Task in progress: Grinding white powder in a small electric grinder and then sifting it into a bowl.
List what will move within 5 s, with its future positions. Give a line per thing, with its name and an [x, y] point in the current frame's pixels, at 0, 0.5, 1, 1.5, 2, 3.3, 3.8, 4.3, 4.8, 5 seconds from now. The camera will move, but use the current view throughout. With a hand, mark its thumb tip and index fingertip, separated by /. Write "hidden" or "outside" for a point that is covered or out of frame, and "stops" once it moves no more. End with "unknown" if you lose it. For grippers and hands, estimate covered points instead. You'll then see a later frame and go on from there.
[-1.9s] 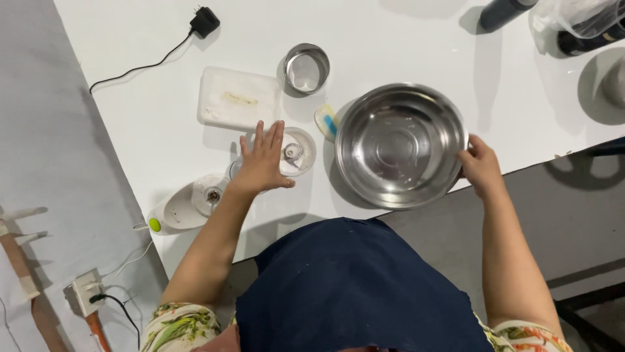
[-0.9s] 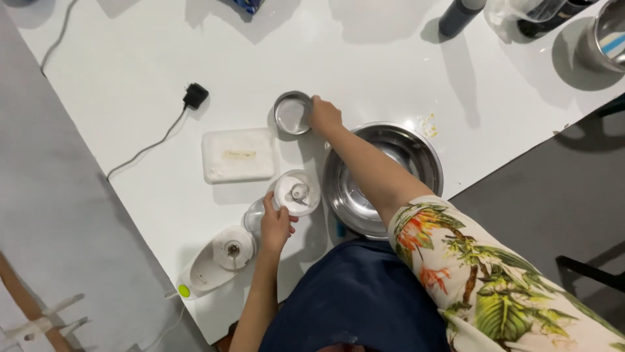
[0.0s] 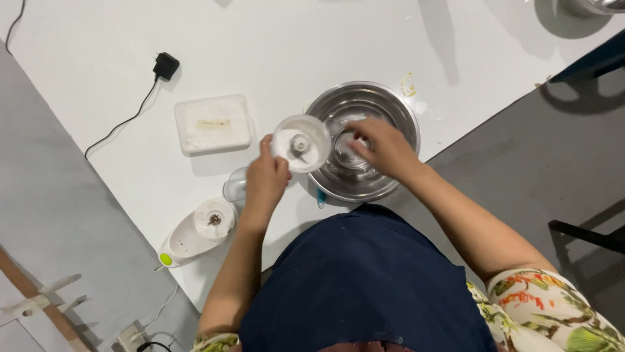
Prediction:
clear plastic grinder cup: [300, 144] [329, 148] [331, 142] [332, 142] [325, 133] [354, 126] [354, 133] [352, 139] [352, 133] [352, 127]
grinder blade with white shaft: [300, 146] [328, 149] [346, 134] [353, 127] [446, 101] [437, 99] stops
left hand: [280, 158]/[270, 135] [318, 150]/[308, 129] [310, 149]/[303, 128] [308, 149]/[301, 127] [303, 144]/[293, 120] [308, 162]/[304, 139] [307, 168]/[303, 145] [306, 168]/[303, 147] [310, 155]/[308, 128] [318, 153]/[315, 116]
right hand: [348, 145]/[347, 125] [341, 154]/[334, 140] [358, 134]/[360, 124] [374, 121]/[374, 117] [449, 94]/[461, 91] [362, 155]/[368, 112] [360, 165]/[354, 136] [360, 170]/[356, 142] [362, 163]/[362, 128] [364, 158]/[365, 118]

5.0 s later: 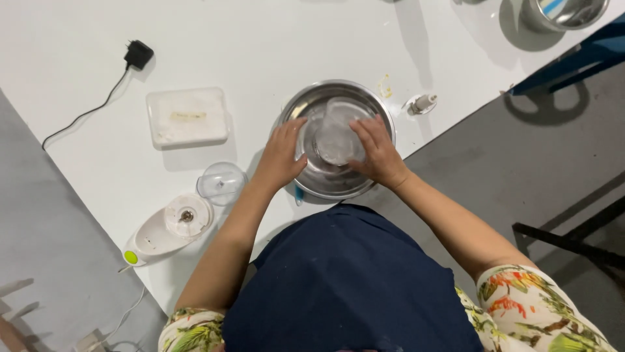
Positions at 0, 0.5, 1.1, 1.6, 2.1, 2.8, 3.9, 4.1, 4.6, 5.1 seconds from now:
small round steel sieve: [333, 150] [333, 150] [333, 150] [333, 150] [336, 148] [338, 146] [335, 143] [334, 148] [335, 141] [335, 135]
clear plastic grinder cup: [341, 131] [345, 132] [358, 113] [352, 129] [342, 146] [257, 88] stops
left hand: [306, 156]/[304, 119] [332, 154]/[324, 92] [342, 142]/[324, 92] [333, 151]/[334, 114] [329, 157]/[341, 151] [251, 87]/[252, 102] [260, 160]/[268, 161] [260, 164]/[268, 165] stops
right hand: [352, 162]/[354, 122] [364, 141]/[355, 92] [411, 58]/[402, 39] [377, 83]/[358, 83] [360, 139]/[353, 120] [357, 143]/[358, 127] [357, 142]/[355, 123] stops

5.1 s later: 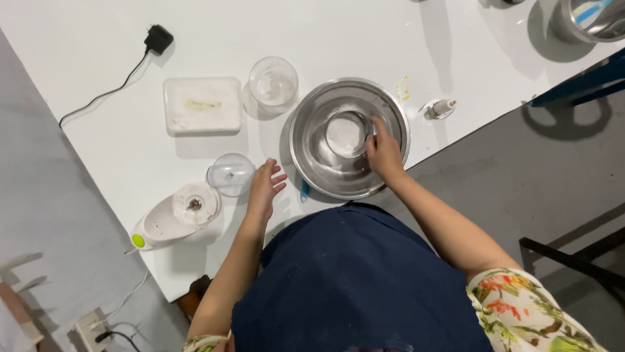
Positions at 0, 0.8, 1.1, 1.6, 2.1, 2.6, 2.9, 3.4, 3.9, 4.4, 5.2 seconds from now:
small round steel sieve: [348, 134] [347, 140] [347, 142] [347, 141] [351, 142] [346, 148] [346, 138] [349, 137] [344, 148] [346, 150] [350, 147]

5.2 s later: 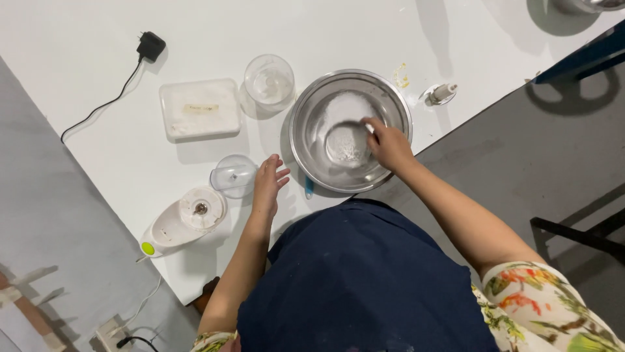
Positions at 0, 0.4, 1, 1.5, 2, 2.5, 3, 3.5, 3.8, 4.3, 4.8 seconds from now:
small round steel sieve: [348, 144] [350, 136] [356, 128] [356, 139] [385, 109] [374, 127] [367, 125] [341, 121] [248, 100] [225, 93] [230, 84]
translucent rectangular container lid: [199, 108] [199, 108] [199, 108] [199, 108] [202, 109] [201, 114] [194, 113] [178, 106] [143, 106] [100, 113] [100, 114]
left hand: [272, 159]/[276, 159] [270, 159]/[275, 159] [273, 160]/[278, 160] [248, 136]/[235, 131] [249, 131]/[230, 120] [242, 130]/[230, 124] [224, 123]/[213, 121] [210, 105]/[198, 107] [172, 111]/[164, 118] [156, 120]/[154, 130] [158, 121]/[156, 130]
right hand: [371, 134]/[367, 118] [372, 133]/[369, 117] [375, 131]/[371, 115] [380, 132]/[377, 116] [410, 109]/[411, 95] [404, 118]/[404, 101] [389, 129]/[384, 110] [366, 119]/[366, 101] [275, 95]/[277, 83] [242, 86]/[245, 79] [253, 77]/[255, 76]

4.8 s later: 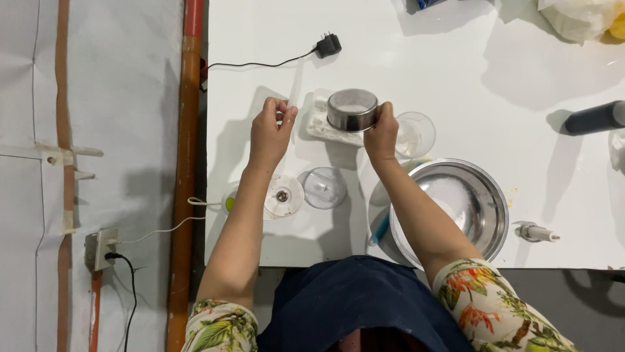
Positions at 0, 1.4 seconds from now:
small round steel sieve: [353, 110] [397, 85]
translucent rectangular container lid: [295, 90] [325, 115]
left hand: [296, 108]/[286, 113] [361, 150]/[356, 136]
right hand: [374, 115]/[379, 116] [417, 92]/[425, 92]

